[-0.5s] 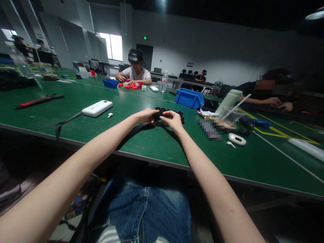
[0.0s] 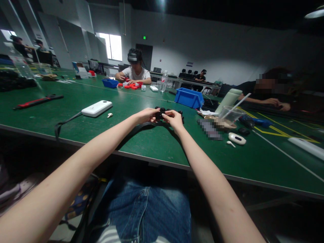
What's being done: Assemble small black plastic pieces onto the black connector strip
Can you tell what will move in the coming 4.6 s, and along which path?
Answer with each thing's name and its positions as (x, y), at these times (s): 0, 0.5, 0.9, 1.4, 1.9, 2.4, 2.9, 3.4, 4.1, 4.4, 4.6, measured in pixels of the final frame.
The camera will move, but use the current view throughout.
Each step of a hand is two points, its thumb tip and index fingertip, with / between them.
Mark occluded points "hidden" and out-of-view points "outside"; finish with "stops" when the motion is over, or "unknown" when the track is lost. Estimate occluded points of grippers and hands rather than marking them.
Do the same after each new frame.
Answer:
left hand: (162, 110)/(161, 114) (162, 115)/(161, 112) (162, 114)/(159, 114) (161, 114)/(159, 114) (162, 114)/(158, 113) (163, 115)/(157, 113) (162, 115)/(156, 113) (162, 115)/(157, 114) (162, 108)/(160, 111) (162, 111)/(157, 113) (162, 112)/(155, 111)

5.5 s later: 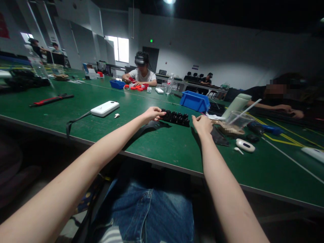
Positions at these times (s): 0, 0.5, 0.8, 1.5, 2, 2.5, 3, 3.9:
left hand: (168, 114)/(161, 113) (169, 117)/(164, 114) (170, 119)/(166, 116) (167, 113)/(167, 117) (164, 115)/(165, 114) (165, 114)/(165, 114) (166, 113)/(166, 113) (154, 118)/(155, 114)
right hand: (193, 117)/(195, 121) (166, 118)/(170, 115) (165, 120)/(171, 117) (171, 121)/(170, 116) (167, 118)/(168, 115) (169, 122)/(170, 119) (170, 122)/(169, 115) (174, 120)/(173, 112)

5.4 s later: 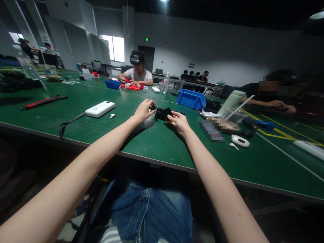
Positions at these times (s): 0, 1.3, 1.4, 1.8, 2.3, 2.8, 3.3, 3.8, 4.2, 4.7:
small black plastic piece: (152, 107) (163, 113) (163, 113) (163, 112) hidden hidden hidden hidden hidden hidden
left hand: (155, 111)/(155, 106) (163, 118)/(166, 112) (163, 118)/(165, 111) (163, 117)/(166, 111) (166, 115)/(165, 112) (164, 115)/(165, 108) (164, 117)/(166, 112) (166, 117)/(166, 113) (165, 117)/(165, 111) (164, 117)/(166, 110)

